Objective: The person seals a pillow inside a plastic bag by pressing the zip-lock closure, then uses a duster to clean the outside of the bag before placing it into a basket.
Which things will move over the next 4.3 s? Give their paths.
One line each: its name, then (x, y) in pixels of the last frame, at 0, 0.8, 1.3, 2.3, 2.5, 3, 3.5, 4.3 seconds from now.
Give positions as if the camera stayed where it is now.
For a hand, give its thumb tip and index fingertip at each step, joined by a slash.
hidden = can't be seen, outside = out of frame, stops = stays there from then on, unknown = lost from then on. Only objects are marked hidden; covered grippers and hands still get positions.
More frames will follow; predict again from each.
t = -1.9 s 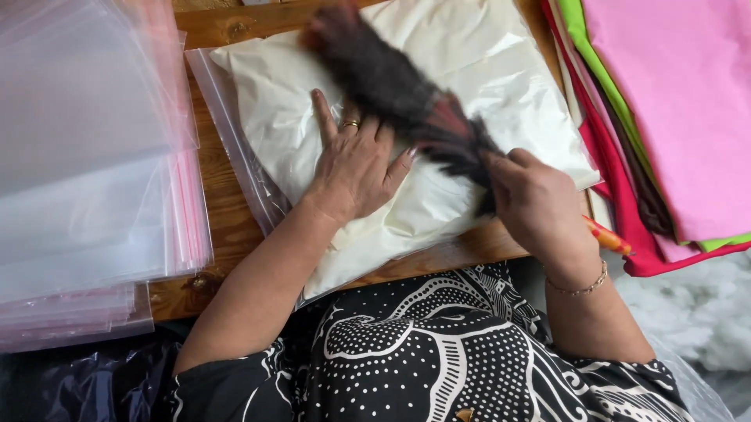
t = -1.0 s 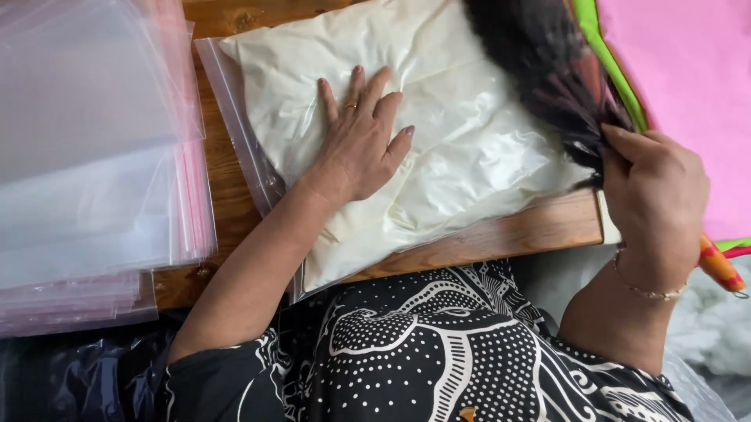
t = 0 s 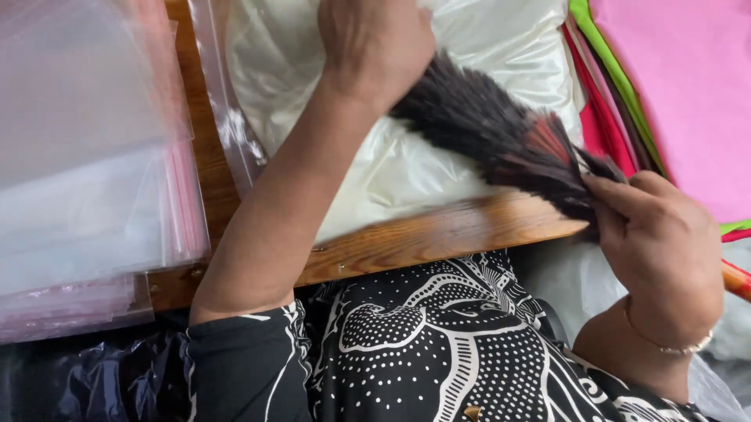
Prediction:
cream pillow in clear zip-lock bag: (403, 114) (410, 110) (406, 120) (419, 115) (421, 110) (427, 113) (422, 118) (398, 113)
dark feather duster with orange handle: (552, 152) (639, 115) (666, 110) (506, 67) (398, 145) (424, 113) (455, 146) (514, 127)
right hand: (601, 201)/(590, 175) (660, 147)/(658, 126) (683, 150)/(705, 105) (537, 105)/(520, 88) (455, 169)/(419, 137) (469, 168)/(449, 137) (511, 199)/(480, 164) (557, 164)/(547, 143)

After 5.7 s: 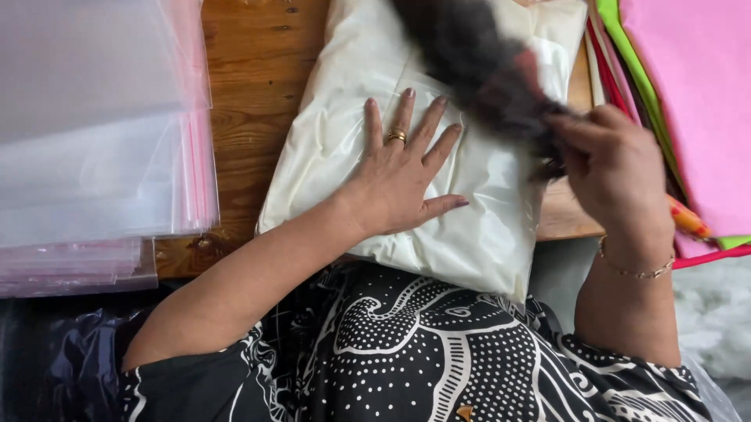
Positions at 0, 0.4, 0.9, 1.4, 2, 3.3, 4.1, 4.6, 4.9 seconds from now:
cream pillow in clear zip-lock bag: (428, 135) (430, 136) (430, 136) (420, 130) (434, 113) stops
dark feather duster with orange handle: (522, 91) (487, 69) (453, 97) (578, 76) (500, 141) (492, 105) (467, 123) (451, 136) (604, 88)
left hand: (467, 202)/(459, 124) (465, 207)/(462, 126) (462, 204)/(459, 128) (471, 194)/(452, 119) (400, 136)/(352, 56) (422, 141)/(392, 90) (448, 123)/(400, 65) (447, 134)/(427, 81) (451, 129)/(403, 56)
right hand: (558, 134)/(547, 116) (521, 100)/(510, 95) (493, 111)/(473, 108) (604, 144)/(587, 107) (547, 201)/(526, 167) (540, 147)/(523, 124) (505, 186)/(488, 146) (494, 201)/(472, 173) (612, 126)/(603, 103)

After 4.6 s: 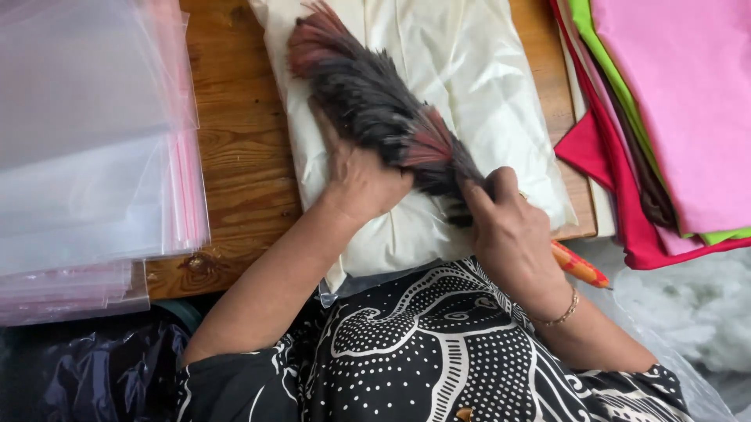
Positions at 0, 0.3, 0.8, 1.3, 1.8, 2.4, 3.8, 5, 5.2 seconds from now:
cream pillow in clear zip-lock bag: (417, 123) (417, 123) (417, 123) (417, 123) (417, 123) (417, 123) (417, 123) (370, 143) (383, 110)
dark feather duster with orange handle: (434, 147) (580, 93) (484, 82) (464, 133) (455, 170) (415, 99) (582, 97) (600, 84) (637, 96)
left hand: (430, 145)/(408, 94) (434, 139)/(384, 71) (411, 149)/(351, 60) (420, 141)/(371, 62) (415, 140)/(363, 59) (435, 150)/(397, 122) (441, 171)/(395, 84) (421, 183)/(440, 94) (347, 131)/(384, 120)
right hand: (480, 208)/(457, 181) (591, 130)/(581, 107) (511, 128)/(497, 110) (510, 181)/(492, 158) (503, 208)/(485, 188) (458, 123)/(447, 111) (591, 141)/(587, 120) (614, 108)/(611, 83) (652, 118)/(652, 94)

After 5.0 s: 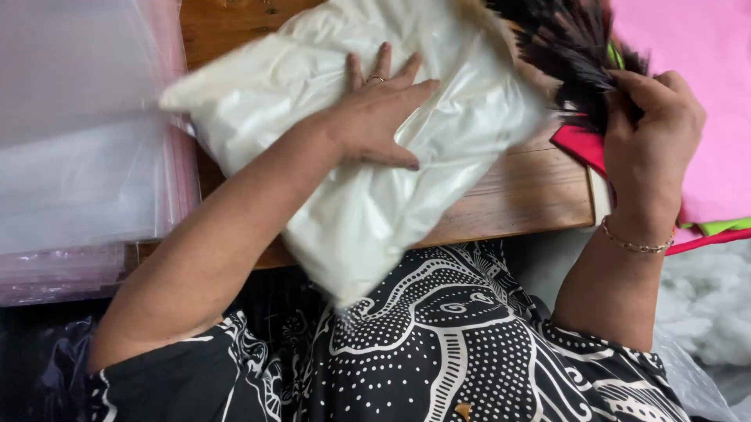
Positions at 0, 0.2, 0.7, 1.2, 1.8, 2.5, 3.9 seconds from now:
cream pillow in clear zip-lock bag: (364, 129) (377, 95) (371, 97) (368, 106) (370, 108) (370, 107) (382, 135)
dark feather duster with orange handle: (598, 70) (635, 82) (597, 75) (472, 41) (482, 47) (579, 90) (573, 105)
left hand: (415, 170)/(436, 79) (340, 116)/(378, 106) (431, 135)/(386, 64) (428, 139)/(385, 71) (428, 145)/(380, 80) (428, 132)/(377, 86) (308, 50)/(267, 69)
right hand: (612, 96)/(610, 69) (650, 105)/(650, 80) (611, 98)/(609, 82) (500, 45)/(487, 37) (515, 74)/(511, 73) (581, 127)/(583, 109) (483, 94)/(484, 41)

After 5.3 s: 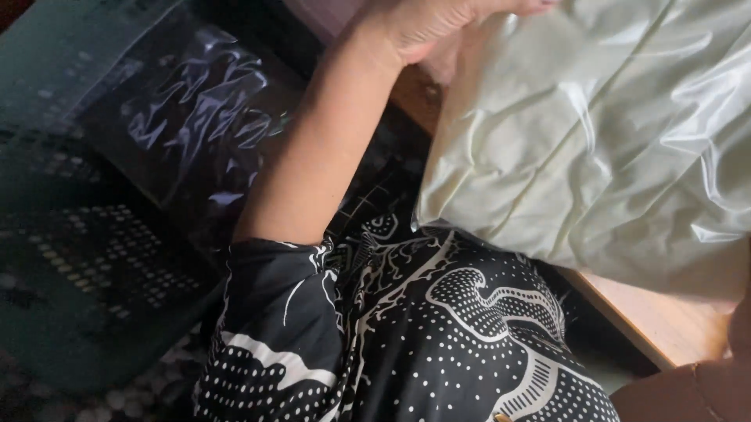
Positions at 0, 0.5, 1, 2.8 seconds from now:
cream pillow in clear zip-lock bag: (610, 117) (400, 38) (239, 105) (287, 148)
right hand: (734, 220)/(736, 226) (558, 29)/outside (354, 69)/(333, 7) (342, 175)/(343, 124)

